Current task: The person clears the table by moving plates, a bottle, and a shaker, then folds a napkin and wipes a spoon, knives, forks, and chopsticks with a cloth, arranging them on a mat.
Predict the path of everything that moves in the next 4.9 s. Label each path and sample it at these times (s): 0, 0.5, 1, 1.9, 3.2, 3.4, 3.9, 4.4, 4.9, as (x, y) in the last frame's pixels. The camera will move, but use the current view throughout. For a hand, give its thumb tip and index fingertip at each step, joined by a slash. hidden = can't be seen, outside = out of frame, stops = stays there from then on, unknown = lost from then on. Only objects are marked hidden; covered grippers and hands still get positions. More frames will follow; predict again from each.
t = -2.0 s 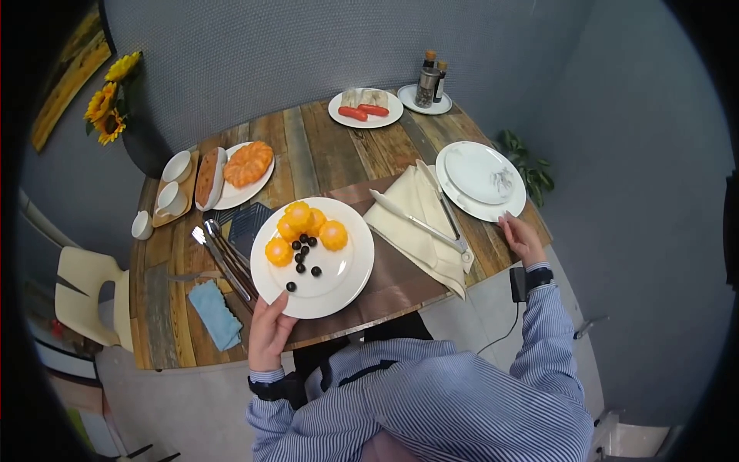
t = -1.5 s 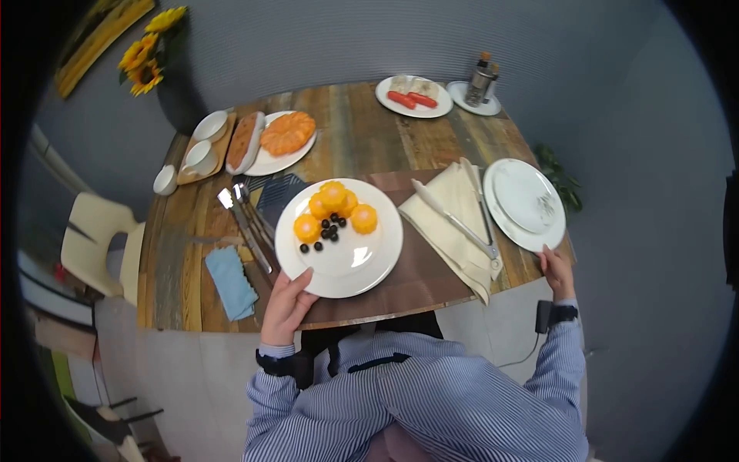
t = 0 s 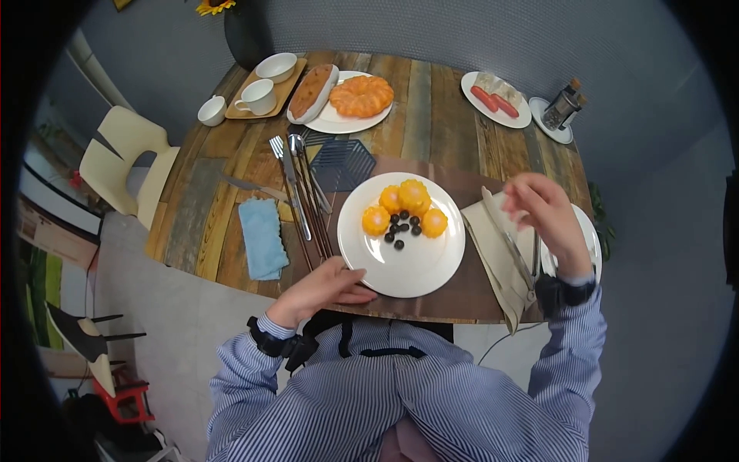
white plate with bread and pastry: (344, 102) (344, 102) (348, 103) (567, 161) (589, 189) (583, 189) (572, 183) stops
stack of white marbled plates: (587, 243) (587, 243) (587, 243) (587, 243) (570, 269) stops
left hand: (363, 269)/(371, 270) (358, 275)/(355, 280) (358, 275)/(355, 278) (357, 273)/(348, 288) (535, 322)/(536, 318) (535, 322)/(536, 319) (535, 322)/(543, 310) stops
right hand: (520, 181)/(509, 191) (388, 117)/(384, 116) (384, 115)/(380, 107) (585, 202)/(583, 194) (601, 225)/(600, 223) (592, 223)/(593, 219) (585, 214)/(584, 211) (588, 204)/(582, 205) (586, 218)/(583, 219)

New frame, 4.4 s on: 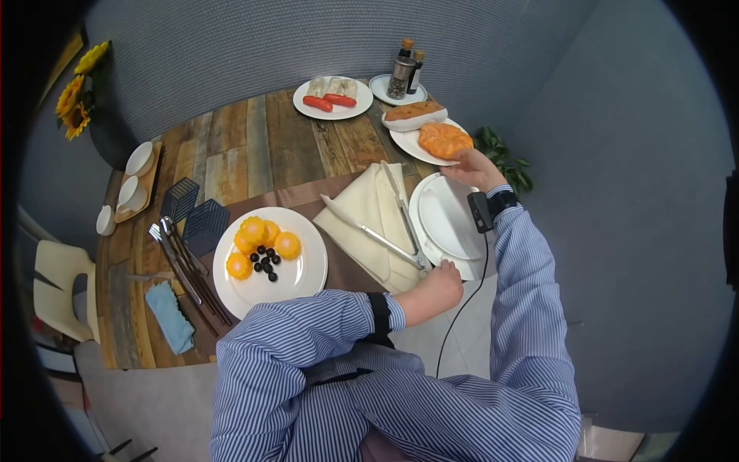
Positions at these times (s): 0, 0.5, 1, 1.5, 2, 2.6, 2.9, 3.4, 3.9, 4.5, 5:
white plate with orange cakes and dark berries: (270, 263) (270, 263) (270, 263) (270, 263) (270, 263) (268, 268) (269, 266) (253, 223) (243, 135) (252, 121) (252, 115)
left hand: (444, 290)/(452, 271) (442, 289)/(451, 271) (443, 289)/(452, 269) (440, 292)/(448, 271) (305, 308)/(307, 280) (234, 318)/(248, 317) (236, 312)/(243, 307) (211, 263)/(219, 260) (213, 157)/(218, 154) (226, 135)/(228, 139) (228, 131)/(222, 137)
right hand: (453, 150)/(450, 154) (461, 163)/(458, 166) (455, 168)/(459, 174) (498, 178)/(496, 176) (493, 263)/(504, 251) (421, 270)/(410, 259) (322, 287)/(313, 279) (292, 240)/(290, 219) (267, 143)/(265, 134) (272, 125)/(276, 127) (273, 119)/(278, 126)

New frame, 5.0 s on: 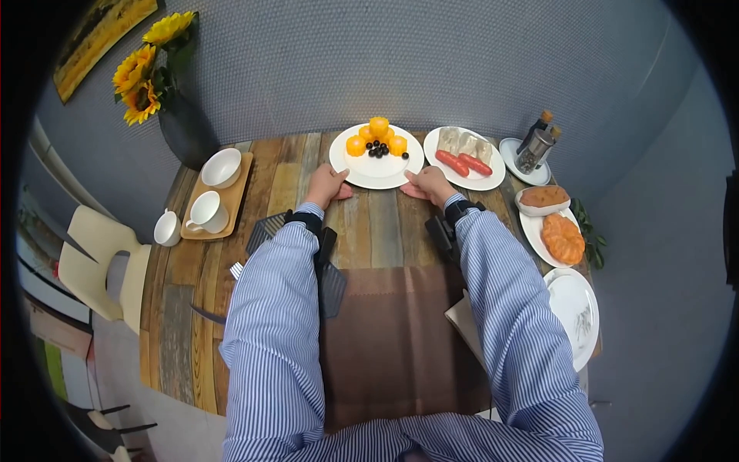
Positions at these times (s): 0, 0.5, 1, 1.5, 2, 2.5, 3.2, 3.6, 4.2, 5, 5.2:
left hand: (347, 170)/(339, 176) (348, 171)/(340, 179) (328, 193)/(318, 190) (256, 406)/(260, 395) (291, 401)/(289, 391) (372, 398)/(371, 389) (381, 402)/(378, 391) (357, 410)/(355, 399) (349, 408)/(348, 400) (340, 406)/(339, 397) (338, 407)/(337, 398)
right hand: (405, 172)/(408, 180) (407, 173)/(416, 188) (461, 212)/(451, 222) (546, 352)/(535, 353) (527, 366)/(531, 358) (512, 364)/(515, 361) (580, 350)/(593, 341) (578, 344)/(590, 336) (578, 344)/(584, 337) (574, 348)/(590, 340) (584, 346)/(597, 341)

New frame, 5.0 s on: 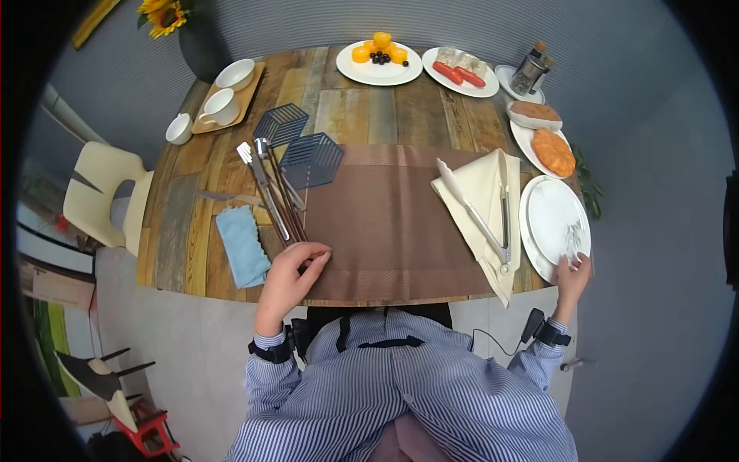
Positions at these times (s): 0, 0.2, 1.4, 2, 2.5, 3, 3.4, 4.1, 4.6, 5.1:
dark blue hexagonal coaster: (281, 125) (281, 125) (281, 125) (281, 125) (281, 125) (288, 124) (306, 60) (305, 57) stops
dark blue hexagonal coaster: (311, 161) (311, 161) (311, 161) (311, 161) (311, 161) (311, 161) (311, 161) (311, 161) (317, 151) (303, 99)
left hand: (324, 258)/(324, 250) (321, 258)/(321, 250) (301, 240)/(276, 209) (262, 234)/(251, 197) (253, 123)/(252, 120) (280, 129)/(274, 103) (295, 55)/(286, 60) (318, 76)/(312, 58) (337, 178)/(323, 141) (312, 114)/(309, 90)
right hand: (566, 258)/(581, 254) (575, 252)/(588, 250) (484, 235)/(505, 211) (491, 234)/(512, 210) (438, 199)/(434, 189) (424, 216)/(422, 206) (453, 211)/(449, 206) (455, 216)/(451, 213) (439, 229)/(434, 221) (452, 233)/(447, 227)

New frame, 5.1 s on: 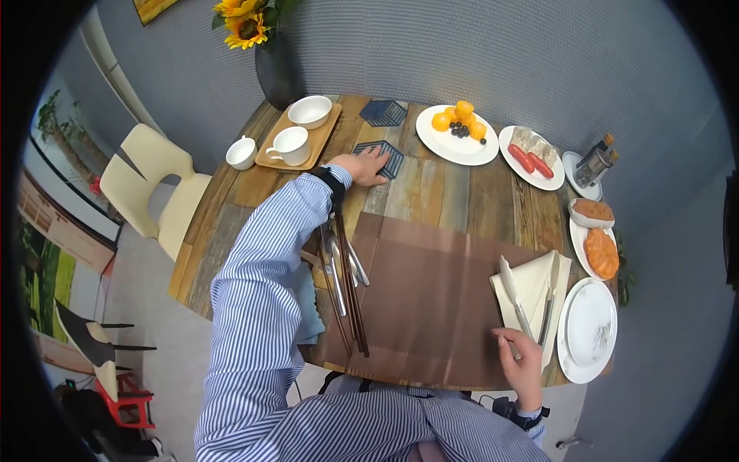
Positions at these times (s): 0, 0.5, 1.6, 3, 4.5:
large white cup: (291, 146) (291, 146) (326, 116) (383, 100) (380, 99)
small white cup: (241, 154) (241, 154) (241, 154) (241, 154) (352, 137)
left hand: (386, 180)/(386, 152) (366, 174)/(385, 147) (337, 123)/(324, 105) (380, 118)/(376, 107) (372, 146)/(343, 132)
right hand: (503, 340)/(500, 332) (494, 335)/(491, 328) (408, 138)/(398, 134) (394, 124)/(393, 98) (378, 154)/(372, 141)

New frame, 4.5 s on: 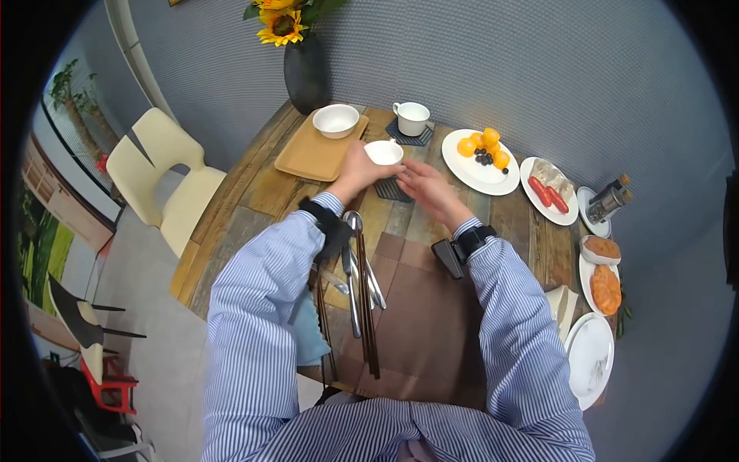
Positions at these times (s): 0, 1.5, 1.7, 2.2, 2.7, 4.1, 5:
small white cup: (383, 156) (402, 165) stops
light blue cloth: (308, 331) (308, 331) (308, 331) (308, 331) (308, 331) (300, 336) (395, 361)
left hand: (404, 168)/(373, 148) (373, 140)/(387, 157) (368, 135)/(385, 153) (374, 131)/(390, 150) (376, 140)/(380, 152) (306, 343)/(298, 312) (377, 367)/(388, 336)
right hand: (408, 176)/(401, 161) (422, 170)/(409, 177) (408, 175)/(405, 182) (420, 172)/(414, 180) (427, 166)/(420, 174) (559, 340)/(520, 328) (532, 367)/(547, 352)

